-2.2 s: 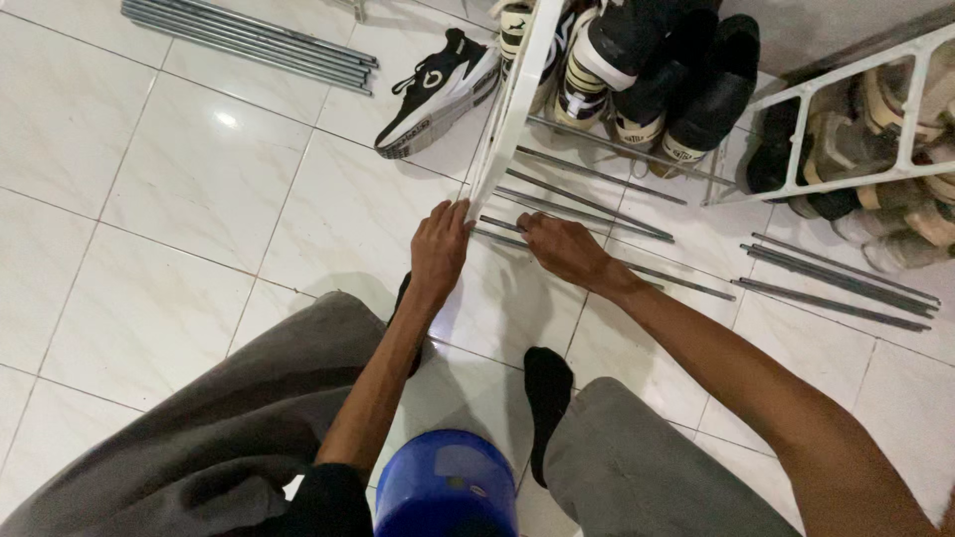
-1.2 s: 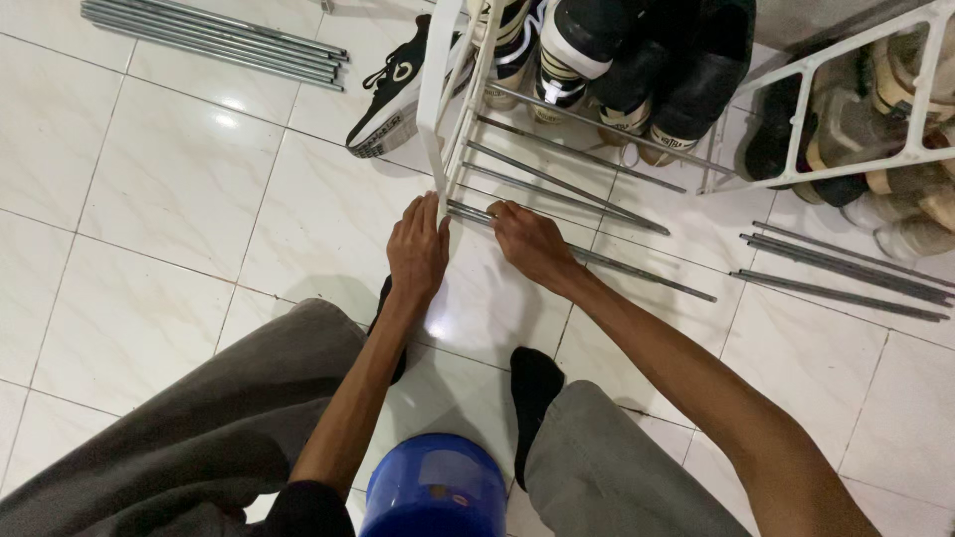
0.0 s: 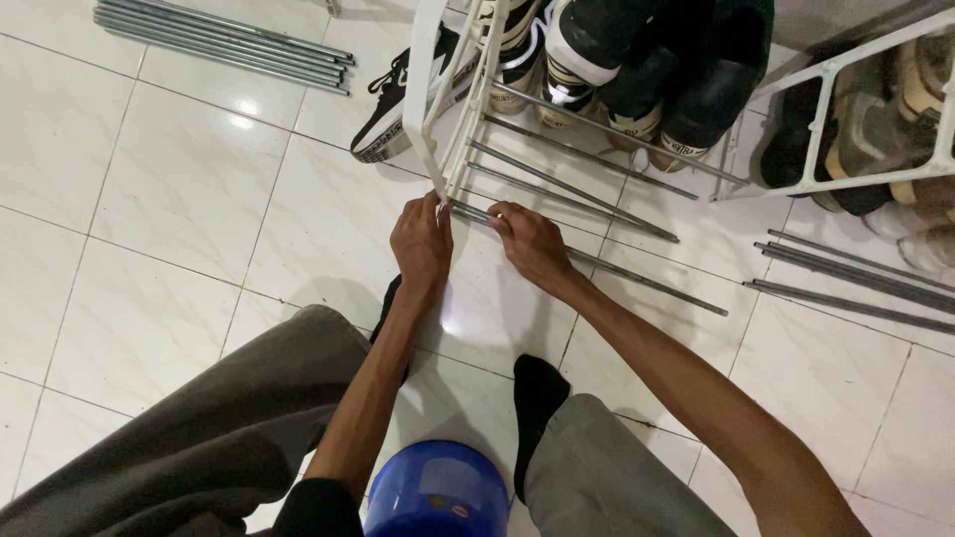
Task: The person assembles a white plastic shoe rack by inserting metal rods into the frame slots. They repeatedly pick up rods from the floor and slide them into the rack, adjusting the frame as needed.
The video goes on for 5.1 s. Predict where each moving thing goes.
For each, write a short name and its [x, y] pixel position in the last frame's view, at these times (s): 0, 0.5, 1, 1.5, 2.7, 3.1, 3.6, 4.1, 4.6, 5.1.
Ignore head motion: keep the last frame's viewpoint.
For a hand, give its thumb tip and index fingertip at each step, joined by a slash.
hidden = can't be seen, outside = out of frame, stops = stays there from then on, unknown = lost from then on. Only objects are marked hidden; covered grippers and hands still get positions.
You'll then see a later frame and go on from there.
white plastic rack side frame: [454, 82] [444, 79] [452, 83] [456, 77] [449, 58] stops
white plastic rack side frame: [892, 109] [892, 109] [892, 109] [892, 109] [892, 109] [892, 109] outside outside outside outside
thin metal rod: [588, 258] [589, 257] [596, 242] [583, 244] [580, 232] stops
thin metal rod: [575, 189] [575, 189] [575, 189] [575, 189] [575, 189] [575, 189] [595, 183] [575, 173] stops
left hand: [446, 206]/[440, 196] [445, 207]/[442, 194] [451, 209]/[446, 201] [448, 209]/[443, 197] [453, 217]/[444, 236] [572, 222]/[563, 226] [655, 203]/[667, 191] [644, 196]/[653, 177] [646, 199]/[652, 185] [666, 194]/[678, 169]
right hand: [490, 219]/[491, 211] [491, 217]/[486, 229] [491, 223]/[493, 211] [482, 213]/[486, 218] [553, 191]/[540, 188] [698, 204]/[689, 182] [797, 184]/[828, 183] [795, 180]/[794, 181] [781, 250]/[778, 251] [756, 254]/[766, 253]

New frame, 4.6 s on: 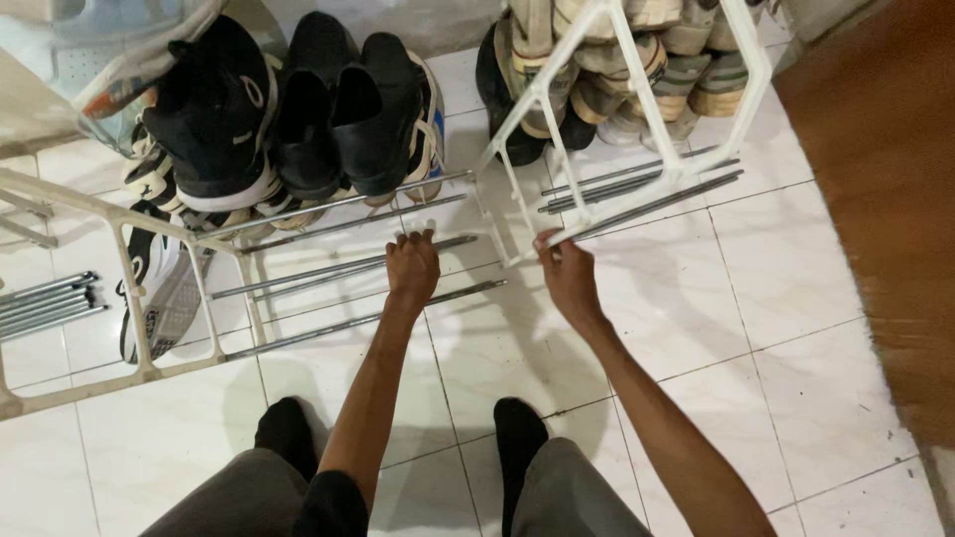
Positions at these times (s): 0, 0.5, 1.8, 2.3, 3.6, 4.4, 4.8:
white plastic rack side frame: [627, 112] [610, 117] [667, 127] [690, 109] [677, 138] [607, 174] [601, 169]
left hand: [430, 250]/[428, 234] [445, 234]/[441, 209] [484, 242]/[490, 240] [484, 242]/[492, 240] [456, 190]/[462, 172] stops
right hand: [537, 241]/[538, 241] [519, 257]/[527, 250] [531, 261]/[542, 279] [519, 214]/[536, 198] [510, 176]/[509, 163] [491, 189]/[490, 175] [485, 191]/[485, 172]

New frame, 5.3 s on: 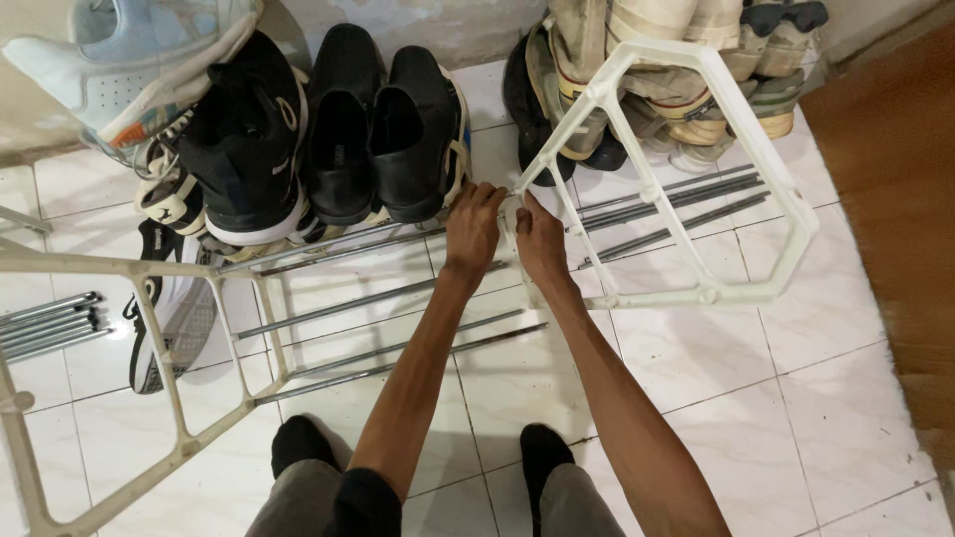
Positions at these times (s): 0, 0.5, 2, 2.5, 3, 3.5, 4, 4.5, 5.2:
white plastic rack side frame: [657, 194] [625, 185] [666, 243] [655, 240] [608, 240] [615, 237] [620, 244] [624, 226] [631, 228]
thin metal rod: [366, 231] [362, 225] [283, 292] stops
thin metal rod: [378, 248] [378, 248] [383, 253] [372, 257] [331, 284] [323, 291] [323, 291] [319, 298] [326, 306]
left hand: [488, 210]/[503, 193] [485, 208]/[494, 186] [473, 245]/[478, 229] [464, 242]/[468, 230] [420, 265]/[433, 248] [416, 265]/[421, 249] [415, 265]/[425, 250] [418, 261]/[421, 251] [427, 254]/[422, 255]
right hand: [521, 213]/[523, 188] [519, 225]/[518, 213] [519, 227]/[509, 219] [502, 238]/[499, 228] [466, 262]/[463, 240] [466, 261]/[460, 237] [452, 264]/[455, 238] [450, 269]/[444, 243] [458, 266]/[450, 242]

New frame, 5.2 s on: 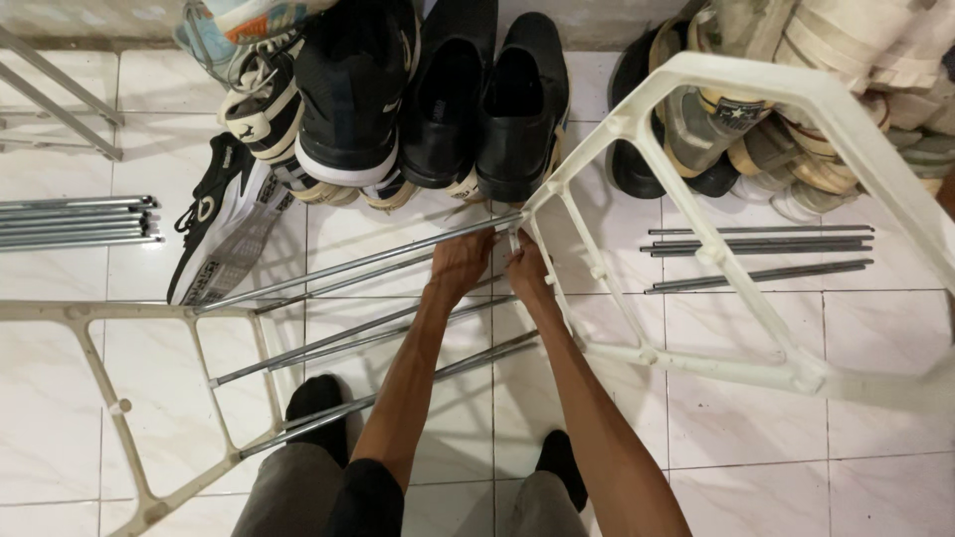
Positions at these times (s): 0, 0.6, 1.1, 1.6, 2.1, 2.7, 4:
white plastic rack side frame: [716, 254] [733, 281] [701, 300] [690, 273] [684, 294] [703, 254] [707, 239]
thin metal rod: [358, 263] [358, 263] [358, 263] [358, 263] [367, 284] [381, 273] [381, 257]
left hand: [497, 238]/[490, 238] [504, 234]/[497, 231] [499, 237]/[499, 225] [497, 255]/[502, 239] [492, 263]/[496, 238] [506, 243]/[504, 237] [512, 229]/[516, 223]
right hand: [518, 255]/[515, 229] [521, 253]/[516, 234] [522, 251]/[519, 228] [526, 247]/[527, 236] [508, 263]/[508, 251] [547, 232]/[551, 228] [556, 232]/[548, 231]

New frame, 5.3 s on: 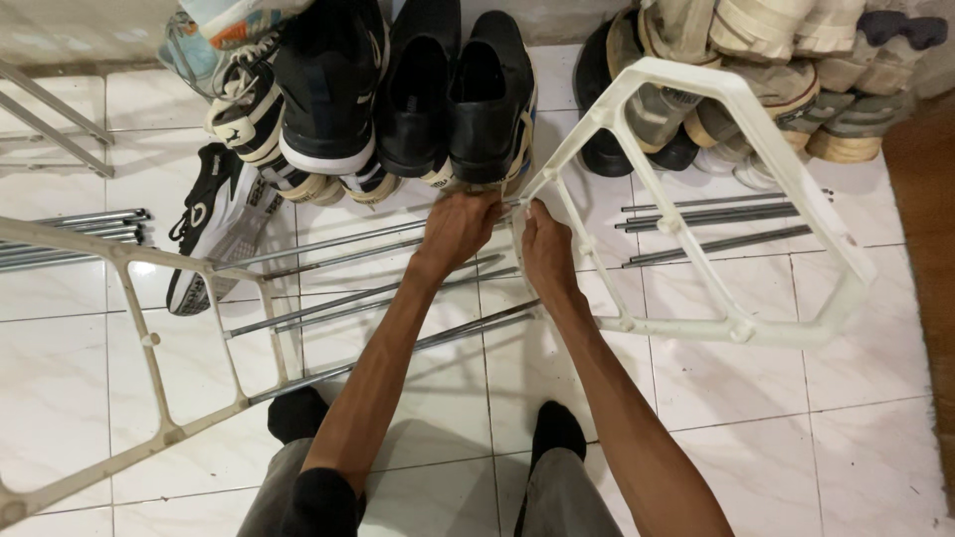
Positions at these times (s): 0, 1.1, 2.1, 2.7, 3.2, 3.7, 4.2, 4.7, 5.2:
white plastic rack side frame: [675, 221] [675, 221] [664, 221] [669, 214] [681, 222] [677, 184] [694, 184] [695, 191] [695, 204]
left hand: [506, 205]/[498, 206] [500, 211]/[497, 202] [462, 234]/[464, 222] [480, 260]/[472, 256] [479, 287]/[481, 284] [490, 353]/[491, 340] [470, 288]/[477, 263] [472, 291]/[476, 272] [472, 293]/[479, 273]
right hand: [529, 213]/[525, 204] [530, 215]/[528, 206] [523, 238]/[534, 207] [506, 284]/[509, 274] [492, 348]/[499, 343] [509, 325]/[518, 296] [524, 303]/[539, 264] [529, 286]/[535, 260] [517, 286]/[534, 260]

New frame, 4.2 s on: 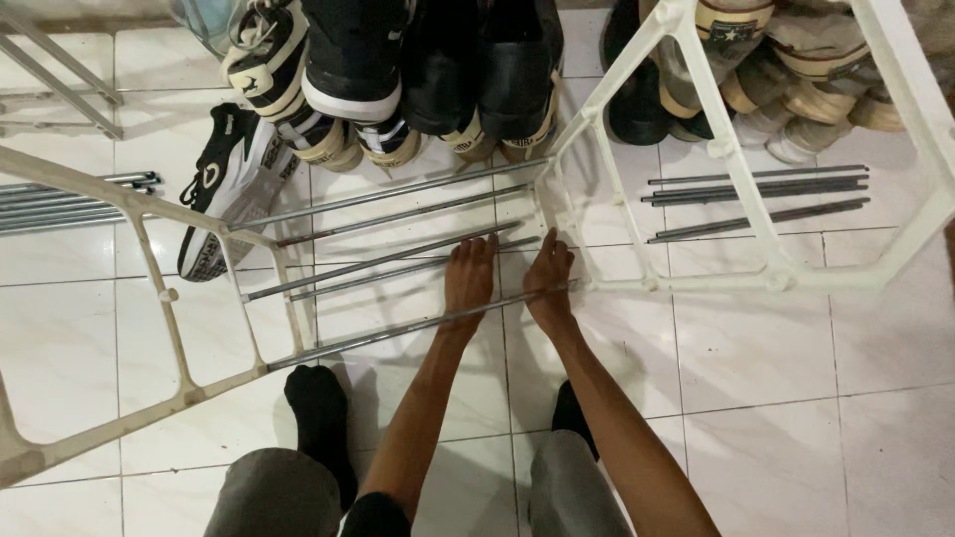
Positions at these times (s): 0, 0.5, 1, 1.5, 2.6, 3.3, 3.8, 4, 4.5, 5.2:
white plastic rack side frame: [724, 149] [723, 158] [723, 172] [727, 165] [743, 168] [737, 170] [736, 170] [743, 165] [747, 162] [745, 170]
right hand: [540, 277]/[556, 236] [544, 260]/[551, 233] [532, 260]/[549, 233] [542, 262]/[547, 233] [544, 262]/[548, 234] [543, 262]/[549, 233] [548, 259]/[550, 231] [548, 259]/[551, 230] [550, 260]/[551, 233] [532, 283]/[546, 239]

